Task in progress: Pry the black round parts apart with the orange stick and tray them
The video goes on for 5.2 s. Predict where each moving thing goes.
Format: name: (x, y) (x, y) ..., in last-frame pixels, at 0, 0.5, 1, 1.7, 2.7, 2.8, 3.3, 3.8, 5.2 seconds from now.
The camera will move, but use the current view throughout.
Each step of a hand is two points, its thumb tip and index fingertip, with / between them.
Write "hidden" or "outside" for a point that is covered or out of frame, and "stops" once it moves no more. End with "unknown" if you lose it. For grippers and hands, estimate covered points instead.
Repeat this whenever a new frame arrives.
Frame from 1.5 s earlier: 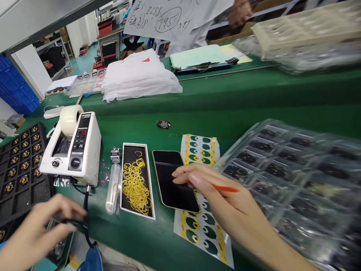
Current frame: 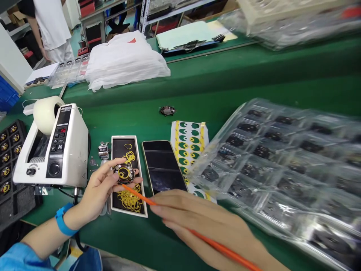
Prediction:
orange stick: (191, 230) (206, 203) (192, 187) (202, 177) (152, 196) (153, 196) (163, 197) (203, 194) (176, 184)
black round part: (125, 174) (129, 185) (135, 198) (127, 192) (130, 189) (132, 191) (113, 167) (114, 171) (129, 184)
yellow rubber band: (124, 173) (130, 185) (133, 197) (126, 189) (130, 188) (132, 190) hidden hidden hidden
left hand: (122, 171)/(128, 160) (138, 190)/(139, 174) (134, 209)/(151, 188) (140, 199)/(135, 188) (130, 201)/(139, 177) (133, 203)/(143, 179) (116, 176)/(118, 159) (125, 178)/(119, 162) (136, 192)/(129, 200)
right hand: (165, 215)/(146, 210) (170, 191)/(157, 199) (173, 187)/(159, 190) (195, 171)/(175, 174) (142, 186)/(137, 189) (146, 188)/(139, 193) (139, 193)/(152, 210) (199, 187)/(184, 188) (152, 178)/(143, 180)

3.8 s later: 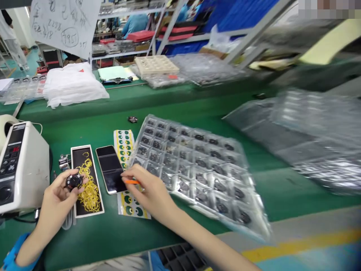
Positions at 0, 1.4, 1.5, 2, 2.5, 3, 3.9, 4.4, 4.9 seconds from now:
orange stick: (131, 181) (113, 178) (120, 187) (119, 178) (114, 181) (112, 183) (105, 183) (117, 215) (111, 197)
black round part: (73, 181) (86, 188) (86, 192) (88, 187) (93, 189) (93, 189) (90, 192) (85, 191) (89, 194)
dark flat cover plate: hidden (89, 191) (88, 195) (97, 185) (94, 190) (93, 189) (91, 193) (86, 191) (90, 195)
left hand: (82, 184)/(78, 172) (90, 193)/(87, 203) (88, 196)/(85, 207) (90, 193)/(93, 175) (92, 200)/(97, 176) (95, 197)/(98, 177) (94, 187)/(93, 184) (87, 189)/(89, 192) (94, 190)/(91, 188)
right hand: (129, 177)/(122, 180) (100, 178)/(95, 182) (105, 181)/(95, 183) (101, 180)/(100, 188) (96, 186)/(98, 193) (96, 185)/(98, 192) (94, 187)/(100, 194) (99, 203)/(91, 205) (97, 189)/(92, 190)

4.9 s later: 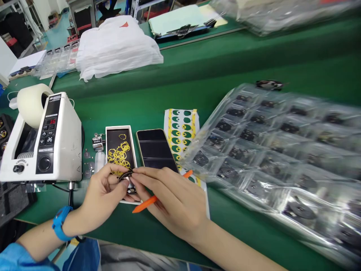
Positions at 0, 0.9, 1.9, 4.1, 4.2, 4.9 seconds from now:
orange stick: (161, 193) (162, 195) (160, 211) (162, 190) (162, 190) (158, 185)
black round part: (127, 181) (126, 184) (122, 187) (130, 183) (131, 183) (132, 187)
dark flat cover plate: (129, 183) (127, 186) (122, 188) hidden hidden hidden
left hand: (137, 180)/(129, 174) (133, 187)/(133, 177) (128, 192)/(123, 192) (44, 201)/(48, 214) (46, 200)/(49, 215) (128, 185)/(117, 198)
right hand: (139, 179)/(133, 178) (135, 184)/(132, 183) (135, 190)/(151, 211) unknown

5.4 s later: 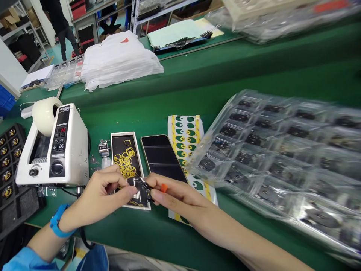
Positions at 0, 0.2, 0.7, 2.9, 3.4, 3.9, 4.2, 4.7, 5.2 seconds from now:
orange stick: (164, 188) (163, 188) (165, 184) (140, 140) (175, 176) (168, 196) (169, 214) (185, 182) (168, 175)
black round part: (139, 190) (138, 190) (139, 186) (120, 110) stops
black round part: hidden hidden hidden hidden (111, 177) (115, 173) (112, 170) (126, 187) (135, 201)
yellow rubber band: hidden hidden hidden hidden (110, 178) (114, 172) (112, 169) (125, 186) (134, 201)
left hand: (134, 186)/(125, 201) (134, 186)/(124, 200) (119, 172)/(120, 177) unknown
right hand: (148, 185)/(155, 201) (146, 185)/(154, 203) (150, 183)/(157, 199) (132, 140)/(142, 150) (168, 172)/(154, 175) (155, 195)/(140, 194) (161, 205)/(139, 205) (167, 180)/(158, 189) (164, 171)/(156, 181)

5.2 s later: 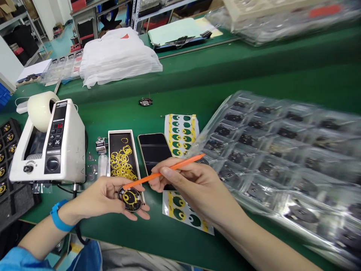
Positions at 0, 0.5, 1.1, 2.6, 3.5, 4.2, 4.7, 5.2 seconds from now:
orange stick: (164, 172) (187, 160) (152, 184) (229, 180) (327, 158) (158, 178) (166, 222) (169, 179)
black round part: (130, 198) (120, 187) (118, 175) (107, 168) (122, 177) (122, 179) (130, 188) (127, 179)
dark flat cover plate: hidden hidden hidden hidden (276, 164) (130, 190) (136, 195) (139, 179)
yellow rubber band: (130, 198) (119, 184) (118, 175) hidden hidden hidden hidden hidden
left hand: (131, 212)/(146, 192) (133, 191)/(132, 181) (128, 185)/(125, 166) (107, 161)/(103, 161) (132, 184)/(132, 171) (134, 193)/(123, 197) (130, 192)/(131, 193) (127, 189)/(132, 163)
right hand: (159, 168)/(152, 178) (182, 156)/(171, 162) (145, 174)/(136, 179) (226, 178)/(210, 175) (263, 163)/(274, 171) (141, 177)/(137, 182) (149, 191)/(134, 196) (142, 175)/(139, 182)

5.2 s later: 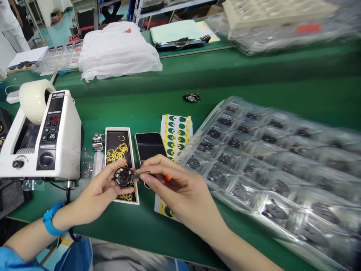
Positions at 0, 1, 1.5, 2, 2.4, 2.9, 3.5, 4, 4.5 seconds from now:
orange stick: (167, 178) (155, 176) (149, 178) (145, 173) (155, 189) (159, 193) (156, 195) (156, 194) (169, 196)
black round part: (124, 177) (128, 177) (126, 178) (126, 180) (129, 182) (126, 182) (124, 184) (123, 184) (119, 186)
dark flat cover plate: (136, 177) (129, 179) (127, 180) (127, 182) (129, 182) (127, 184) (124, 185) (124, 185) (120, 187)
left hand: (123, 187)/(130, 161) (130, 188)/(134, 167) (135, 178)/(128, 170) (135, 179)/(130, 175) (127, 185)/(127, 186) (136, 181)/(127, 173) (128, 186)/(129, 174) (128, 186)/(129, 174) (128, 182)/(119, 180)
right hand: (140, 173)/(136, 180) (134, 174)/(137, 185) (133, 175)/(135, 177) (131, 175)/(142, 185) (137, 180)/(134, 182) (140, 177)/(129, 180) (136, 184)/(127, 184) (135, 183)/(130, 182) (140, 177)/(137, 184)

